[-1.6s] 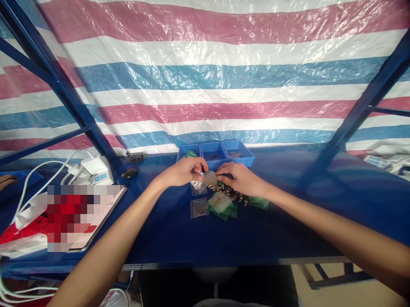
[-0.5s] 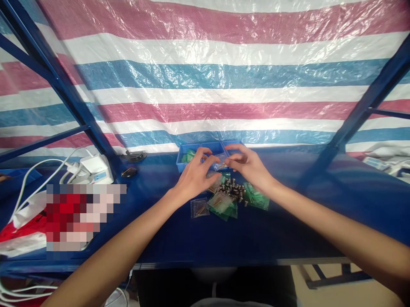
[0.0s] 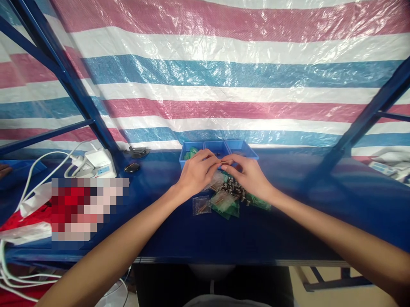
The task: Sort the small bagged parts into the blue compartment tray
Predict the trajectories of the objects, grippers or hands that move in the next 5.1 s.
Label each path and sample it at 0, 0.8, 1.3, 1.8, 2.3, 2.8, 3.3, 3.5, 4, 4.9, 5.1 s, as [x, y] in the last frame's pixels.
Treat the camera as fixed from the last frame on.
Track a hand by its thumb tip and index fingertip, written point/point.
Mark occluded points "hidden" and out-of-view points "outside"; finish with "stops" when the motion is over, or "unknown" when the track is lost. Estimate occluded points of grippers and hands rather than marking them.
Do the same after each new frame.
small clear parts bag: [219, 165] [224, 166] [223, 160] [252, 146] [238, 154] [238, 154] [238, 154] [238, 154] hidden hidden hidden
small clear parts bag: hidden hidden hidden [216, 179] [212, 180] [214, 178] [217, 177] [218, 173] [221, 162] [225, 161] [224, 160]
left hand: [218, 163]/[221, 165] [219, 169]/[225, 162] [219, 164]/[221, 153] [212, 160]/[216, 152] [212, 191]/[210, 177] [210, 183]/[214, 172] [217, 182]/[219, 167] [217, 177]/[219, 169] [222, 170]/[217, 174] [220, 170]/[222, 159] [219, 168]/[221, 162]
right hand: [223, 165]/[220, 163] [227, 158]/[227, 160] [226, 161]/[224, 163] [247, 143]/[248, 139] [220, 178]/[216, 182] [221, 178]/[217, 178] [223, 174]/[218, 175] [226, 168]/[224, 172] [222, 168]/[222, 161] [221, 166]/[224, 171] [221, 167]/[224, 172]

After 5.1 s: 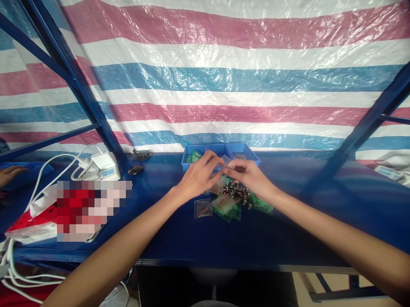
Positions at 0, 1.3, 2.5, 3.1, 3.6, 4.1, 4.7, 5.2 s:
small clear parts bag: [226, 163] [231, 155] [241, 158] hidden hidden hidden hidden hidden
small clear parts bag: hidden [218, 183] [217, 182] [221, 169] [226, 170] stops
left hand: [221, 171]/[223, 164] [217, 163]/[219, 159] [218, 188]/[217, 181] [216, 162]/[219, 164] [221, 174]/[226, 169] [220, 168]/[224, 171] [222, 165]/[219, 169] [225, 170]/[223, 172]
right hand: [223, 169]/[226, 175] [234, 157]/[234, 161] [222, 181]/[221, 184] [228, 164]/[228, 171] [227, 163]/[228, 169] [229, 165]/[225, 166] [225, 168]/[224, 173] [227, 166]/[226, 173]

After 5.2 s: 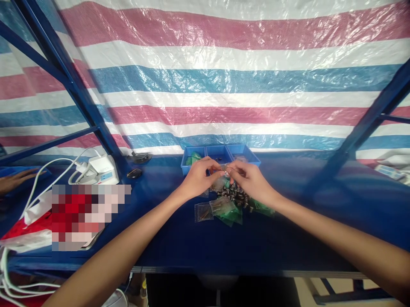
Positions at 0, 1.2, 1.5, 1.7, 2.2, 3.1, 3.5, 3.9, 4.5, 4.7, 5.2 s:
small clear parts bag: [225, 173] [222, 175] [224, 170] [224, 170] [224, 169] [238, 156] [240, 157] [240, 157] hidden hidden hidden
small clear parts bag: hidden hidden hidden hidden hidden [217, 182] [215, 181] [216, 183] [222, 170] [222, 169] [222, 172]
left hand: [226, 173]/[223, 174] [222, 179]/[223, 176] [219, 173]/[222, 162] [219, 175]/[224, 168] [221, 168]/[223, 165] [215, 172]/[219, 168] [219, 187]/[218, 179] [218, 177]/[218, 179] [219, 172]/[223, 164] [218, 176]/[226, 165] [220, 170]/[220, 170]
right hand: [227, 169]/[226, 176] [225, 173]/[228, 180] [227, 170]/[229, 179] [227, 167]/[228, 178] [223, 171]/[224, 172] [238, 159]/[235, 159] [223, 182]/[221, 185] [224, 181]/[223, 185] [227, 169]/[228, 174] [228, 167]/[228, 170] [227, 173]/[224, 171]

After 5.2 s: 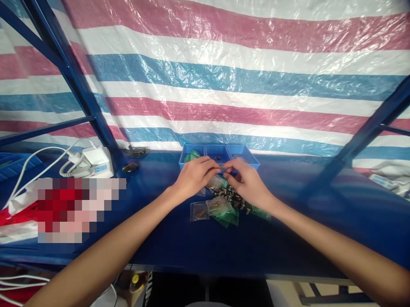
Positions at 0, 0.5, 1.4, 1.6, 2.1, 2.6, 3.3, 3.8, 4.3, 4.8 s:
small clear parts bag: [221, 172] [221, 173] [225, 165] [224, 165] [232, 159] [235, 159] [239, 159] hidden hidden hidden
small clear parts bag: hidden hidden hidden hidden [216, 183] [217, 181] [215, 181] [222, 173] [221, 170] [220, 170]
left hand: [219, 169]/[219, 170] [221, 178]/[223, 168] [220, 173]/[223, 166] [220, 171]/[223, 167] [215, 167]/[219, 158] [217, 182]/[214, 176] [216, 172]/[220, 170] [220, 176]/[222, 170] [216, 176]/[218, 168] [217, 174]/[218, 169]
right hand: [226, 173]/[223, 171] [226, 167]/[226, 177] [223, 169]/[226, 176] [225, 168]/[224, 175] [237, 158]/[231, 158] [229, 171]/[225, 175] [223, 180]/[221, 182] [226, 169]/[227, 174] [222, 174]/[224, 177] [223, 175]/[224, 180]

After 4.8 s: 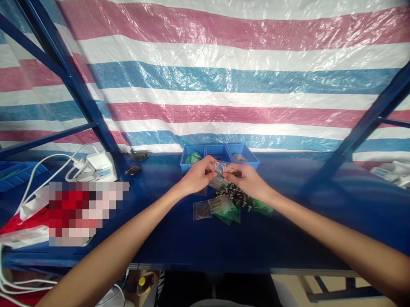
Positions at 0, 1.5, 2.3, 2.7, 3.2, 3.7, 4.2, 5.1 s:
small clear parts bag: [220, 169] [222, 167] [224, 171] [224, 165] [239, 157] stops
left hand: [217, 173]/[218, 168] [218, 166]/[218, 163] [219, 172]/[224, 167] [218, 166]/[223, 158] [216, 176]/[224, 175] [219, 181]/[218, 180] [221, 181]/[222, 180] [220, 173]/[223, 174]
right hand: [223, 174]/[224, 179] [226, 168]/[226, 162] [224, 169]/[224, 173] [227, 165]/[224, 172] [246, 156]/[241, 156] [231, 185]/[231, 186] [228, 179]/[232, 183] [223, 176]/[225, 179]

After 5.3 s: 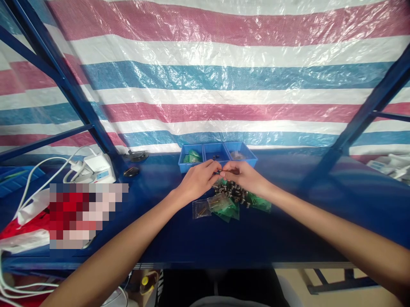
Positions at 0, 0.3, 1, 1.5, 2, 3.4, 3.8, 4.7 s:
small black component: [219, 172] [221, 170] [222, 169] [221, 171] [220, 170] [215, 157] [215, 157] hidden
small black component: hidden hidden hidden hidden hidden hidden [224, 177] [220, 169]
left hand: [220, 174]/[220, 173] [219, 170]/[220, 171] [222, 171]/[225, 170] [224, 173]/[220, 172] [222, 173]/[219, 170] [224, 184]/[221, 187] [224, 181]/[221, 181] [219, 170]/[223, 164]
right hand: [219, 175]/[223, 177] [222, 171]/[224, 175] [224, 167]/[226, 175] [222, 169]/[222, 173] [222, 169]/[224, 173] [232, 181]/[232, 186] [228, 177]/[226, 177] [221, 172]/[222, 168]

